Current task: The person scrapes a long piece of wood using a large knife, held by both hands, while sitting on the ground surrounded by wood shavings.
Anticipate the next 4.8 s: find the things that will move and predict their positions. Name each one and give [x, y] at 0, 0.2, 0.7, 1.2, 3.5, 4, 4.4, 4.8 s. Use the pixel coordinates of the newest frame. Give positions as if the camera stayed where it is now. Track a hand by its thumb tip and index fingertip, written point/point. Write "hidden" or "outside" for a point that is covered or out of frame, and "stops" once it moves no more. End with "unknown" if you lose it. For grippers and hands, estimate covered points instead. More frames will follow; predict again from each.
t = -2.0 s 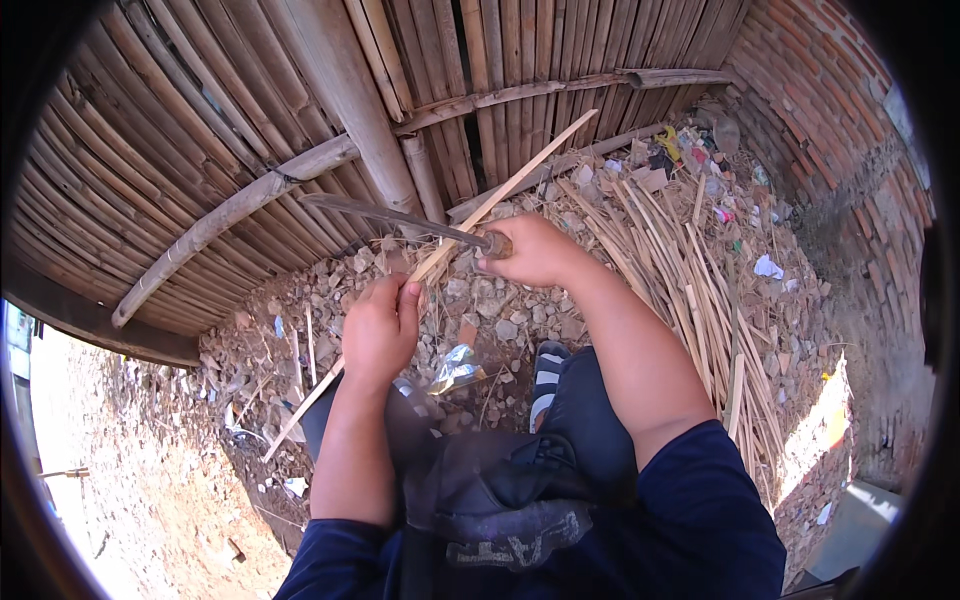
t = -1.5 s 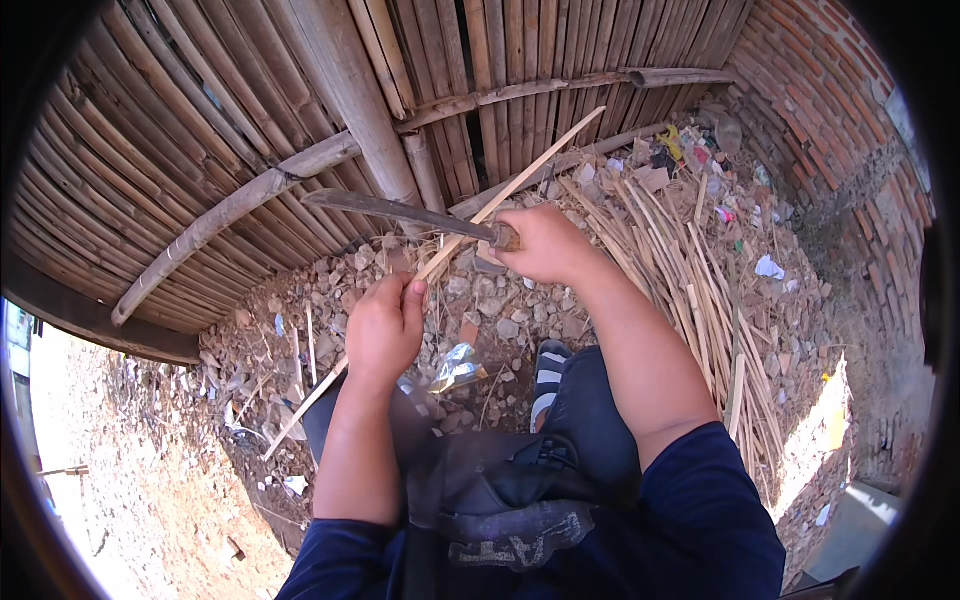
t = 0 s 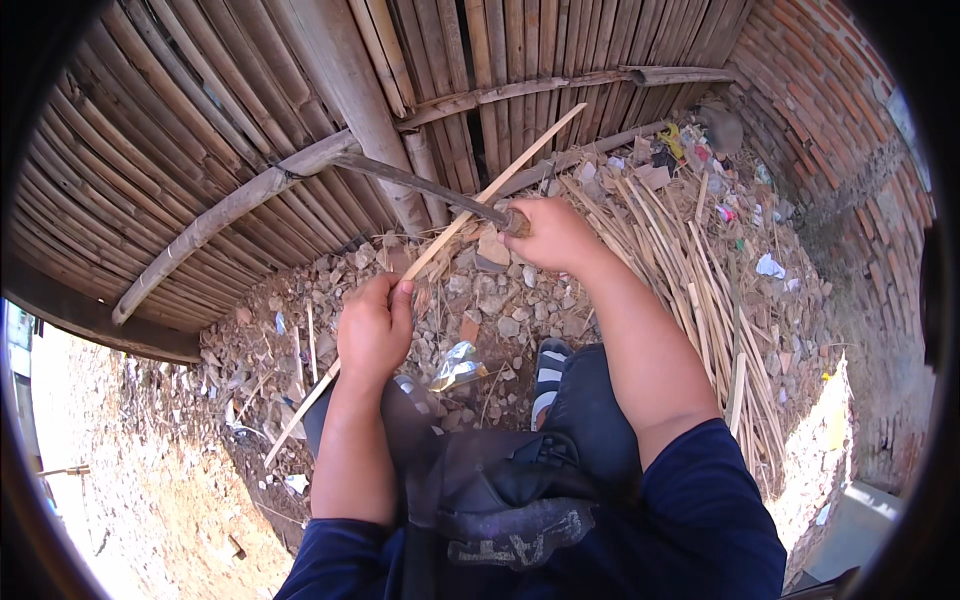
large knife: [435, 190] [419, 205] [462, 167] [451, 181] [480, 166] [594, 102] [497, 158] [462, 176]
left hand: [407, 285]/[399, 287] [401, 285]/[394, 286] [402, 287]/[396, 290] [399, 289]/[392, 291] [382, 291]/[371, 293] [398, 293]/[386, 294] [390, 285]/[380, 291] [401, 291]/[394, 300]
right hand: [503, 239]/[506, 213] [496, 244]/[496, 218] [513, 228]/[516, 207] [515, 233]/[519, 205] [544, 215]/[552, 186] [586, 177]/[598, 166] [543, 222]/[551, 195] [528, 229]/[535, 201]

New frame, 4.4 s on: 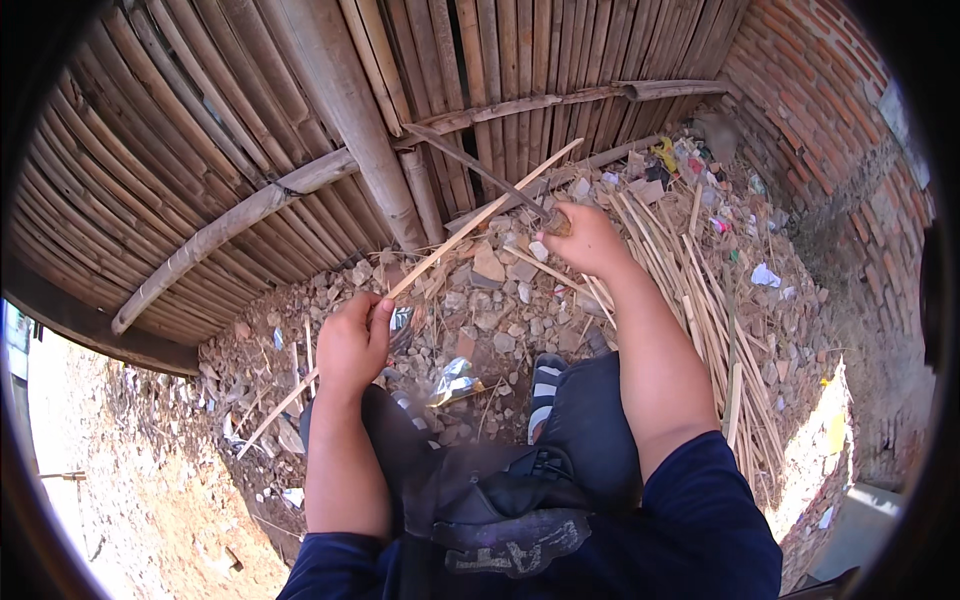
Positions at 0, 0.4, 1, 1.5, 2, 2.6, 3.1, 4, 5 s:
large knife: [492, 177] [458, 196] [479, 164] [427, 225] [469, 185] [492, 167] [471, 176] [489, 162] [467, 185]
left hand: [388, 303]/[378, 308] [398, 308]/[391, 317] [409, 324]/[385, 331] [405, 326]/[381, 334] [408, 334]/[384, 337] [413, 333]/[389, 338] stops
right hand: [537, 240]/[546, 213] [523, 247]/[530, 219] [527, 236]/[537, 206] [509, 257]/[513, 230] [524, 250]/[530, 224] [528, 240]/[536, 215] [525, 239]/[535, 217] [536, 233]/[547, 208] [520, 245]/[528, 220]

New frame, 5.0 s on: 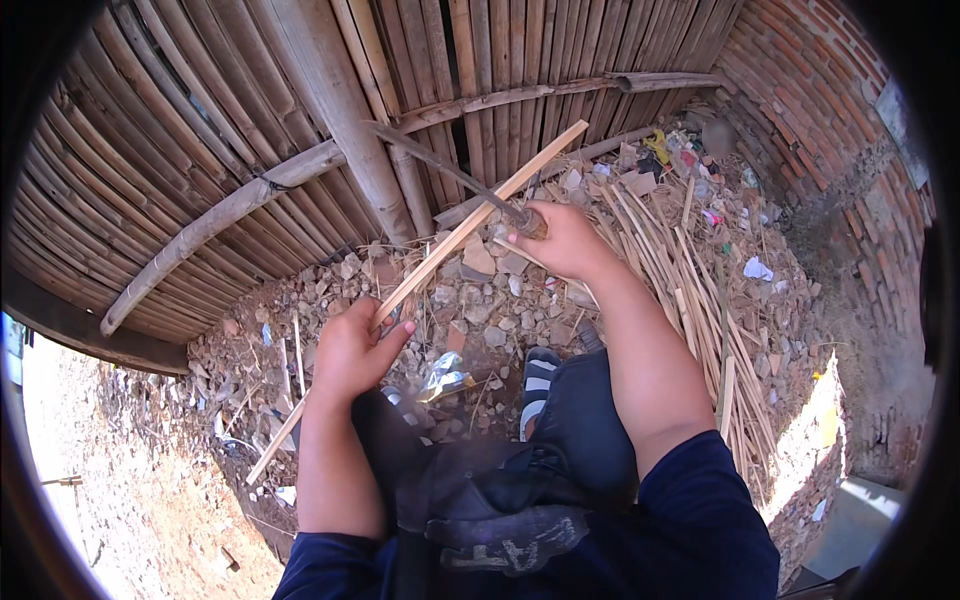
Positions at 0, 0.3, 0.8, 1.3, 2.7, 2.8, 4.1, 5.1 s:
long bamboo strip: [405, 288] [403, 293] [407, 294] [405, 288] [402, 281] [407, 281] [461, 223] [456, 224]
large knife: [461, 175] [478, 167] [489, 151] [524, 133] [530, 130] [514, 124] [423, 191] [397, 222]
left hand: [410, 329]/[380, 335] [409, 332]/[380, 332] [414, 333]/[384, 333] [410, 327]/[377, 334] [402, 326]/[372, 333] [404, 324]/[375, 331] [394, 304]/[371, 316] [413, 309]/[385, 315]
right hand: [515, 238]/[523, 212] [519, 237]/[524, 211] [528, 222]/[536, 195] [551, 210]/[567, 190] [540, 211]/[553, 191] [529, 216]/[541, 195] [496, 240]/[505, 212] [483, 265]/[481, 239]

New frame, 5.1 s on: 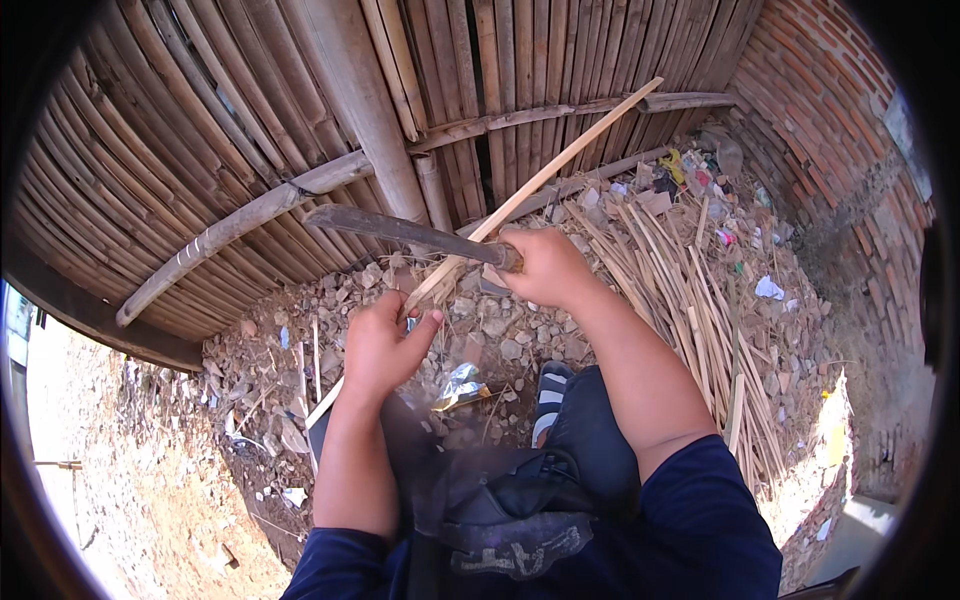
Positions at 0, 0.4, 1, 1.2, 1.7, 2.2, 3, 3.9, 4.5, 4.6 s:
large knife: [420, 234] [403, 247] [411, 241] [412, 240] [431, 215] [401, 265] [412, 247] [410, 249] [447, 211] [423, 238]
left hand: [434, 317]/[406, 322] [434, 321]/[408, 325] [440, 329]/[412, 320] [441, 331]/[413, 326] [437, 333]/[408, 332] [436, 335]/[407, 334] [437, 337]/[412, 336] [437, 339]/[409, 341] stops

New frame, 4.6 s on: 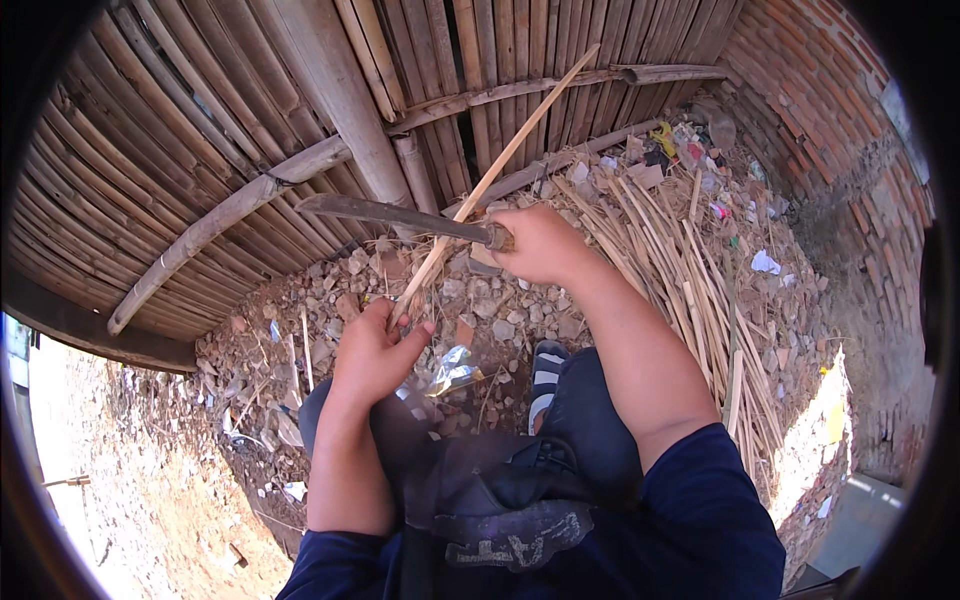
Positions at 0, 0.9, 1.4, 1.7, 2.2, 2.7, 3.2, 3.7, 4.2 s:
long bamboo strip: [456, 222] [465, 225] [463, 232] [462, 231] [460, 234] [428, 260] [412, 310] [380, 322] [372, 333]
large knife: [410, 219] [457, 168] [486, 146] [463, 165] [498, 134] [403, 234] [387, 297] [371, 319] [367, 344]
left hand: [428, 326]/[400, 330] [431, 327]/[398, 333] [425, 326]/[394, 332] [424, 330]/[393, 336] [420, 328]/[391, 332] [382, 416]/[360, 418] [373, 442]/[352, 447] [351, 480]/[342, 486] [340, 478]/[328, 472]
right hand: [499, 248]/[497, 222] [520, 235]/[524, 208] [534, 218]/[538, 189] [527, 232]/[530, 205] [542, 213]/[546, 186] [505, 261]/[497, 231] [483, 291]/[472, 262] [470, 313]/[451, 293] [457, 333]/[444, 315]

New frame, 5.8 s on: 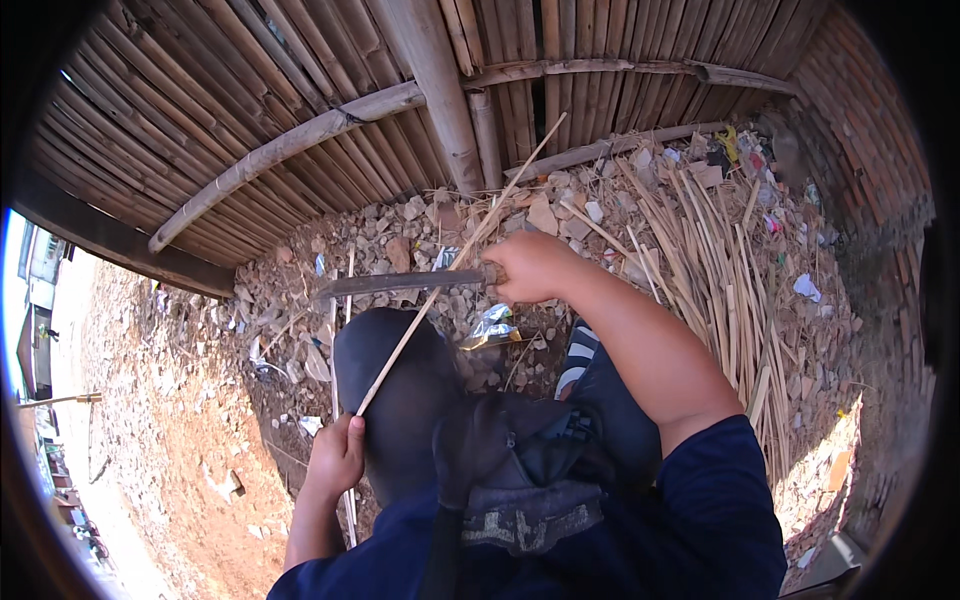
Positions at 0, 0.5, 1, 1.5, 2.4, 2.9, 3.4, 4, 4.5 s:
large knife: [414, 279] [446, 217] [444, 221] [419, 256] [410, 270] [434, 234] [440, 236] [410, 268] [431, 225]
right hand: [498, 288]/[493, 267] [517, 257]/[513, 236] [517, 263]/[514, 237] [507, 272]/[501, 244] [499, 284]/[495, 266] [507, 273]/[504, 253] [510, 272]/[512, 250] [499, 280]/[494, 257] [505, 261]/[504, 236]

